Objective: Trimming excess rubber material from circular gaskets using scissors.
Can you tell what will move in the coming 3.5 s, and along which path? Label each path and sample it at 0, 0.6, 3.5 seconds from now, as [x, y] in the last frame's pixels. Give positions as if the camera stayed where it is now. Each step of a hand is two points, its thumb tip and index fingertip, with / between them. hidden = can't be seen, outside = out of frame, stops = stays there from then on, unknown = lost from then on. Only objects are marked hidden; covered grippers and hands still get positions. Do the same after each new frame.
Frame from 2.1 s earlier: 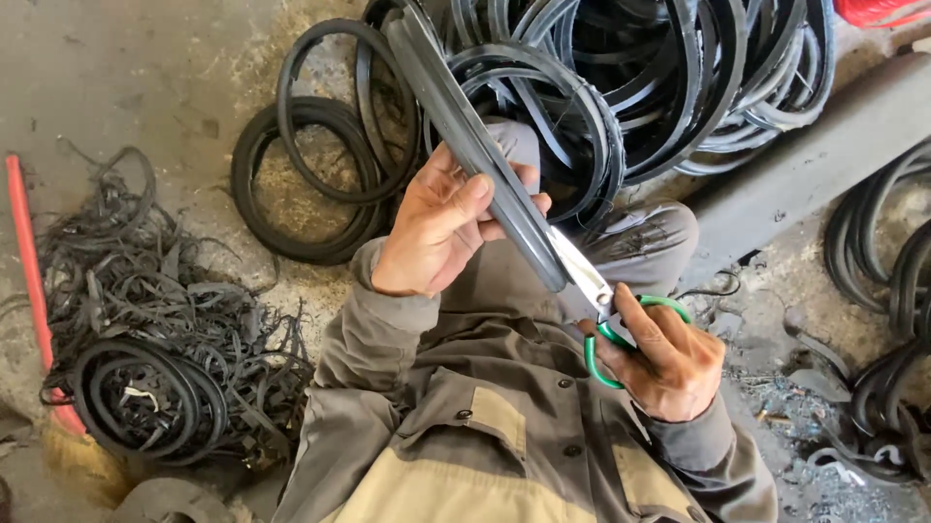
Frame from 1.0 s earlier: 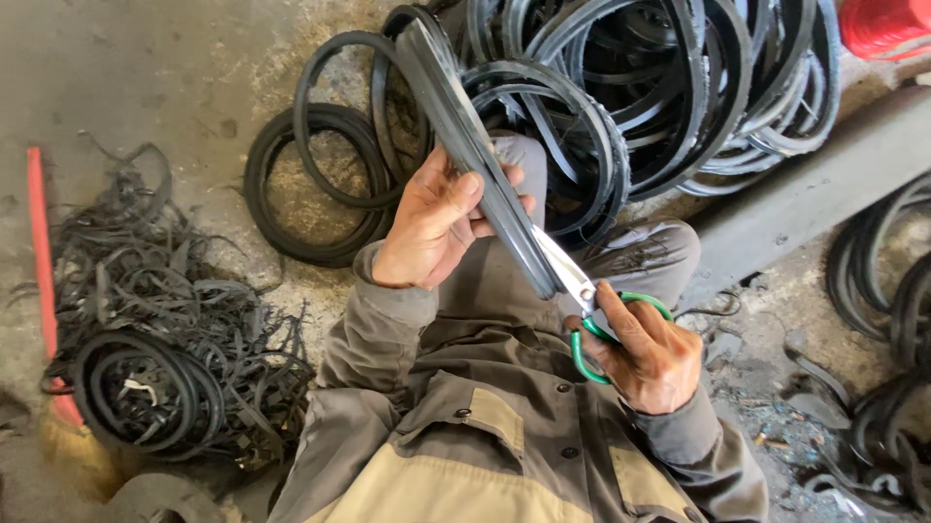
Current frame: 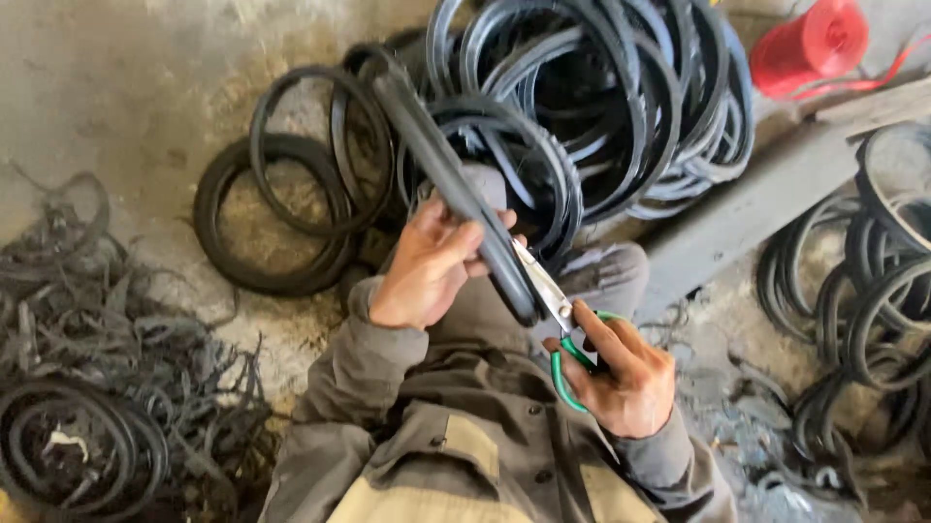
black rubber ring gasket: [457, 196] [472, 207] hidden
left hand: [472, 227]/[479, 191] [502, 254]/[507, 221] unknown

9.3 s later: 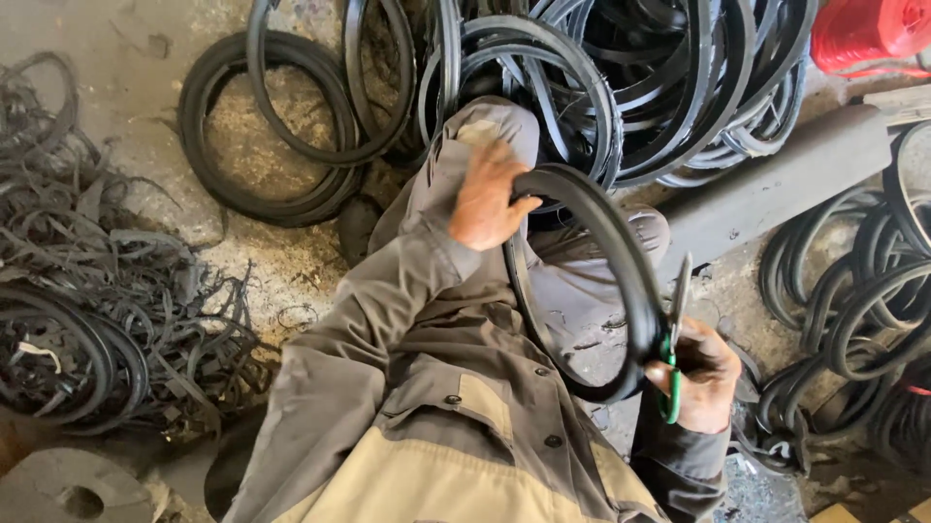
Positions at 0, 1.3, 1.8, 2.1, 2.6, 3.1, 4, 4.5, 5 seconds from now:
black rubber ring gasket: [582, 280] [560, 333] [610, 257] [563, 237] [513, 243] [518, 189] [503, 215] [509, 230] [541, 196]
green-handled scissors: [673, 337] hidden hidden hidden [628, 350] [588, 342] [617, 339] [652, 356] [624, 345]
left hand: [542, 204]/[529, 175] [580, 258]/[673, 289] [553, 349]/[585, 301] [411, 224]/[399, 196] [418, 117]/[386, 104] [469, 256]/[491, 206] [410, 174]/[495, 161] [411, 166]/[506, 145] [463, 177]/[535, 146]
right hand: [648, 368]/[670, 329] [494, 289]/[472, 236] [524, 327]/[531, 266] unknown

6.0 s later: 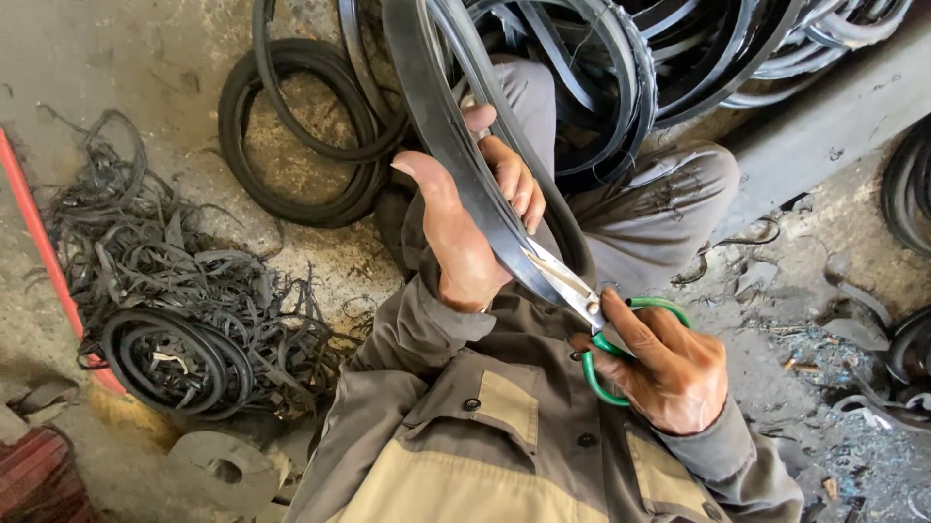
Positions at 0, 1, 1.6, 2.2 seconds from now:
left hand: [395, 175]/[492, 117] [422, 174]/[511, 139] [417, 160]/[511, 135] [427, 159]/[519, 136]
right hand: [587, 349]/[609, 289] [569, 341]/[595, 283] [580, 349]/[611, 290] [579, 350]/[612, 292]

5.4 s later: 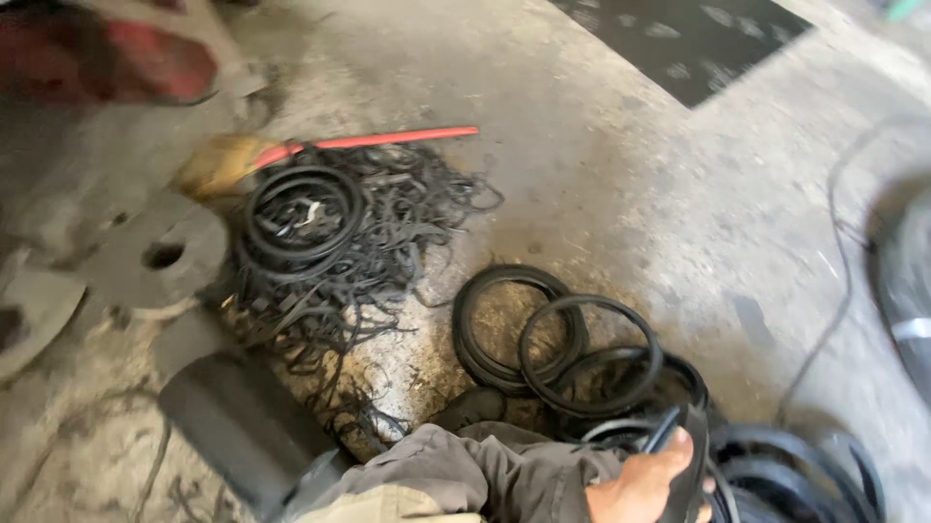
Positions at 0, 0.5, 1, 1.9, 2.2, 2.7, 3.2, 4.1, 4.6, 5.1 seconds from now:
black rubber ring gasket: [684, 468] [669, 462] [680, 486] outside outside outside outside outside outside outside
left hand: [683, 433]/[702, 459] [667, 439]/[689, 485] [669, 406]/[706, 458] [693, 462]/[717, 517] [694, 473]/outside [673, 495]/outside [664, 519]/outside [692, 459]/[708, 511] [689, 459]/[700, 509] [679, 481]/outside

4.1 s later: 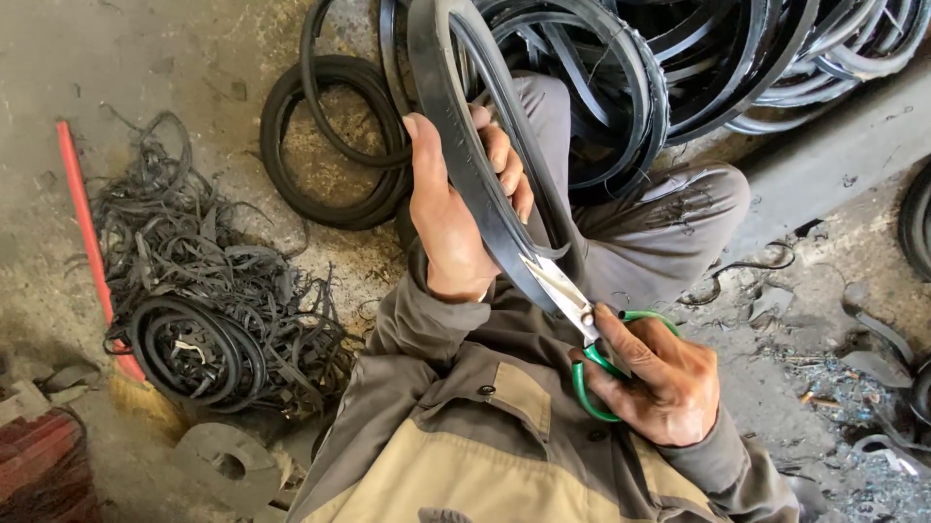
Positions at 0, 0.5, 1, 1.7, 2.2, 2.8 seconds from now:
black rubber ring gasket: [495, 153] [496, 148] [507, 155] [521, 162] [502, 192] [478, 159]
green-handled scissors: [588, 323] [582, 317] [580, 311] [584, 298] [575, 324] [570, 308]
left hand: [405, 125]/[487, 117] [408, 126]/[489, 119] [434, 152]/[510, 145] [488, 209]/[554, 202] [409, 117]/[505, 117] [376, 121]/[462, 101]
right hand: [583, 360]/[601, 305] [579, 360]/[596, 303] [574, 351]/[590, 294] [574, 336]/[596, 281] [569, 360]/[587, 309] [567, 343]/[582, 290]

